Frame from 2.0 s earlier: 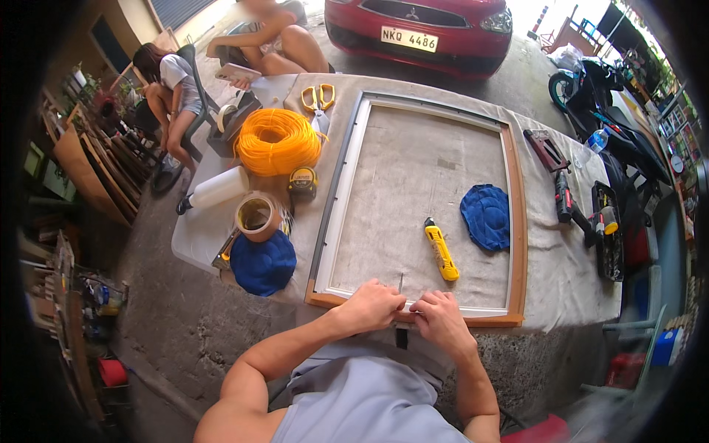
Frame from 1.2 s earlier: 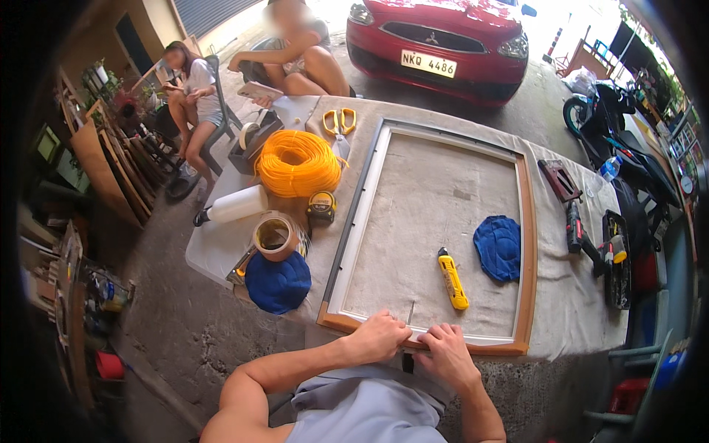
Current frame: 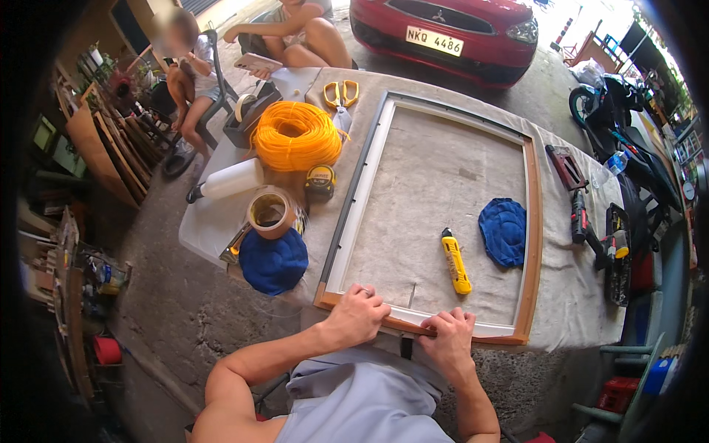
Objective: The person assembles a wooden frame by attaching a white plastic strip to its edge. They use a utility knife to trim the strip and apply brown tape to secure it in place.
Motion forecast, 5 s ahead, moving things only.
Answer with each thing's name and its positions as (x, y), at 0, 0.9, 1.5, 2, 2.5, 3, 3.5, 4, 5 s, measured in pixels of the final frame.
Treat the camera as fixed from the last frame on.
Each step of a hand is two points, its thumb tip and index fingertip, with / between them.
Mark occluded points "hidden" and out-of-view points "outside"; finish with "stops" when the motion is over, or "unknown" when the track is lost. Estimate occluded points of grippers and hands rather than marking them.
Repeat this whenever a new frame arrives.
left hand: (380, 321)/(380, 317) (356, 312)/(356, 310) (346, 319)/(352, 311) (340, 318)/(361, 308) (334, 318)/(355, 308) (376, 328)/(386, 313) (389, 327)/(394, 314) (439, 338)/(444, 328) (481, 342)/(486, 331)
right hand: (421, 338)/(425, 329) (376, 327)/(382, 313) (375, 329)/(383, 318) (376, 327)/(383, 318) (376, 328)/(383, 319) (405, 334)/(413, 320) (420, 338)/(427, 306) (449, 344)/(459, 332) (505, 335)/(502, 333)

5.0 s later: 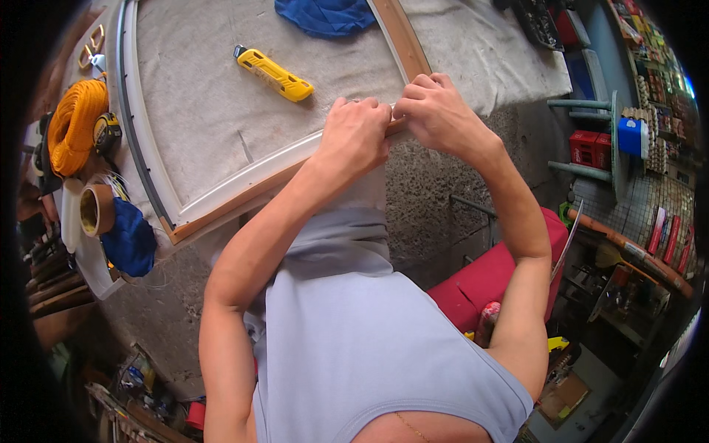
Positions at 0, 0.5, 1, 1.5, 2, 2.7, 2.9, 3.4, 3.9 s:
left hand: (383, 142)/(381, 125) (379, 145)/(382, 127) (405, 133)/(405, 116) (403, 123)/(407, 122) (398, 124)/(396, 122) (265, 170)/(255, 152) (319, 147)/(302, 130) (423, 106)/(418, 86) (382, 125)/(375, 98)
right hand: (409, 117)/(404, 117) (411, 121)/(405, 118) (432, 107)/(425, 106) (435, 115)/(428, 111) (436, 119)/(428, 108) (399, 128)/(438, 89) (405, 128)/(449, 85) (397, 132)/(445, 83) (403, 129)/(440, 86)

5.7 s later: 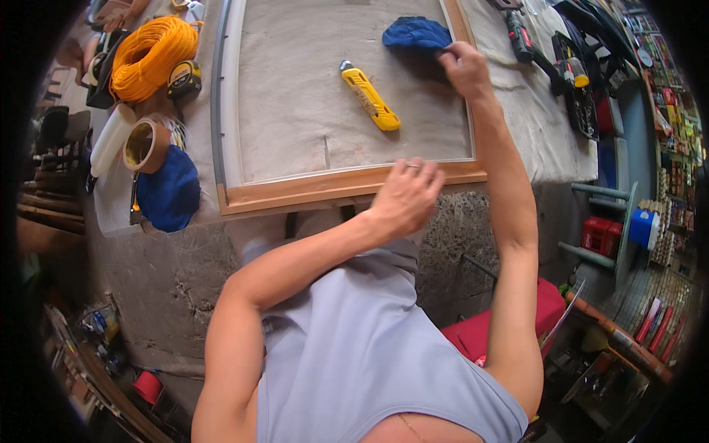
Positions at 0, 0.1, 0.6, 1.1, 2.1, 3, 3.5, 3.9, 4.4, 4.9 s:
blue cloth pad: (418, 34) (468, 33) (590, 181) (438, 176) (257, 200) (252, 206) (270, 202) (407, 179) (495, 170) (499, 113)
left hand: (429, 211)/(437, 171) (450, 205)/(459, 167) (450, 197)/(468, 163) (262, 183)/(251, 163) (225, 181)/(226, 177) (227, 182)/(227, 176) (224, 181)/(223, 178) (221, 183)/(220, 180) (215, 186)/(215, 184) (229, 192)/(224, 181)
right hand: (442, 52)/(443, 50) (505, 37)/(496, 32) (624, 162)/(610, 129) (424, 174)/(411, 159) (254, 198)/(252, 180) (244, 192)/(255, 179) (271, 189)/(273, 176) (413, 173)/(422, 159) (494, 166)/(494, 152) (502, 108)/(512, 92)

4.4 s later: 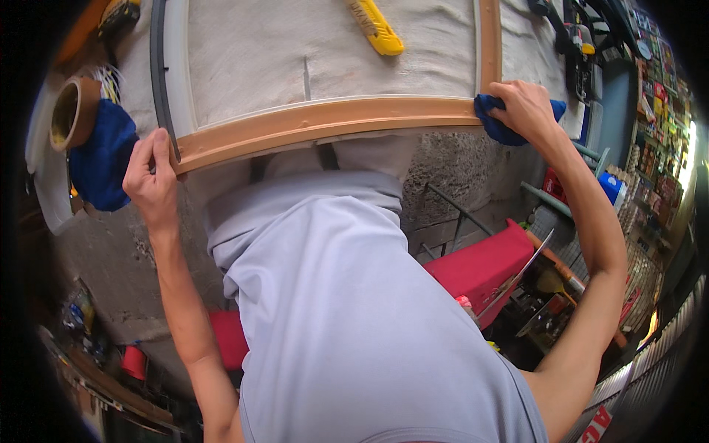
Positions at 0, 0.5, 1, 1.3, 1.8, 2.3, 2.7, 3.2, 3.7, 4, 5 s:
blue cloth pad: (507, 120) (512, 57) (517, 70) stops
yellow utility knife: (374, 23) (374, 23) (374, 23) (374, 23) (374, 23) (361, 0) (451, 32) (512, 105) (522, 123) (512, 140) (503, 142)
left hand: (161, 134)/(161, 130) (179, 138)/(172, 125) (175, 139)/(166, 131) (176, 136)/(166, 129) (179, 138)/(169, 130) (193, 145)/(192, 138) (200, 147)/(198, 138) (206, 146)/(200, 138) (343, 121)/(332, 110) (424, 121)/(416, 103) (457, 122)/(465, 99)
right hand: (494, 110)/(496, 95) (510, 53)/(523, 40) (484, 97)/(489, 90) (483, 98)/(487, 93) (482, 95)/(489, 88) (357, 22)/outside (469, 33)/(449, 9) (525, 114)/(513, 83) (511, 138)/(521, 102) (504, 159)/(515, 121) (499, 156)/(507, 136)

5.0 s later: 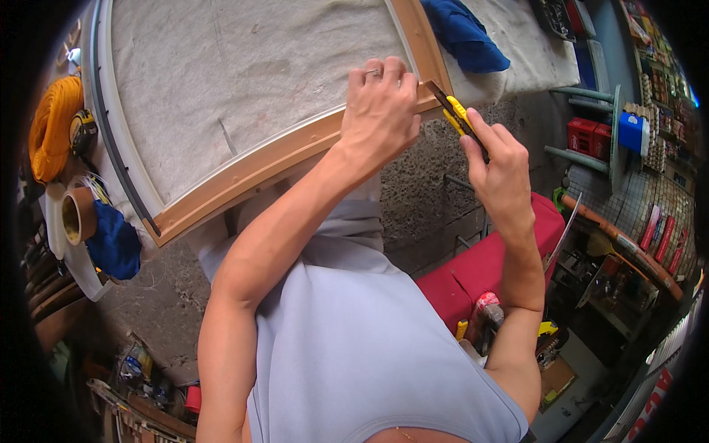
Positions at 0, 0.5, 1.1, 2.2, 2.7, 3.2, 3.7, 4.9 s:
rectangular frame with brown and white edges: (250, 69) (250, 69) (250, 69) (250, 69) (250, 69) (250, 69) (250, 69) (224, 12)
yellow utility knife: (462, 122) (532, 95) (488, 117) (183, 270) (166, 282) (137, 242) (218, 37) (212, 31)
left hand: (412, 114)/(409, 87) (405, 113)/(416, 81) (367, 124)/(341, 112) (166, 216)/(152, 204) (170, 214)/(153, 201) (176, 215)/(168, 207) (189, 202)/(184, 196) (134, 107)/(120, 112)
right hand: (466, 139)/(469, 112) (534, 111)/(546, 85) (499, 133)/(499, 86) (193, 259)/(186, 226) (176, 258)/(174, 243) (171, 212)/(164, 175) (261, 52)/(227, 4) (449, 82)/(454, 86)

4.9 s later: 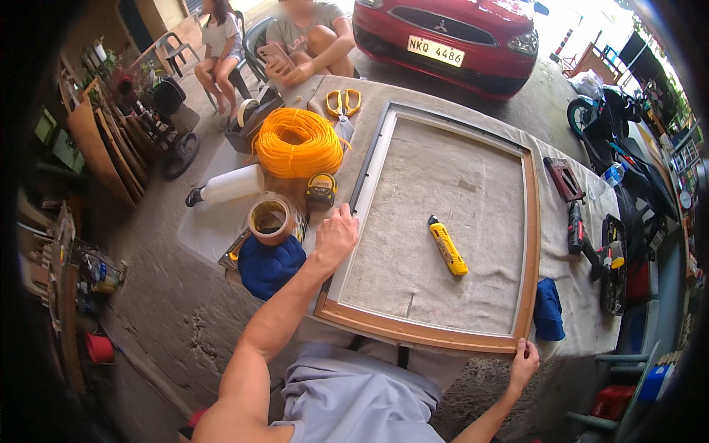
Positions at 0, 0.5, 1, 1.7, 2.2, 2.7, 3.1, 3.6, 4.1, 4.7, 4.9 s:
rectangular frame with brown and white edges: (441, 221) (444, 224) (451, 245) (460, 239) (469, 244) (461, 259) (457, 255) (461, 256) (468, 272) (475, 271) (472, 267)
blue cloth pad: (548, 310) (548, 310) (548, 310) (548, 310) (608, 345) (569, 298) stops
left hand: (358, 220)/(345, 209) (353, 210)/(341, 206) (355, 200)/(339, 202) (372, 208)/(359, 210) (375, 208)/(359, 193) (368, 216)/(357, 200) (370, 218)/(359, 203) (376, 221)/(364, 204) (386, 241)/(371, 213) (384, 330)/(389, 296) (391, 309)/(374, 273)
right hand: (523, 340)/(524, 343) (527, 338)/(527, 341) (532, 336)/(535, 336) (551, 334)/(554, 328) (615, 344)/(619, 343) (548, 333)/(548, 328) (544, 329)/(544, 329) (549, 325)/(551, 326) (557, 325)/(560, 321) (564, 319)/(566, 313) (551, 317)/(559, 311)

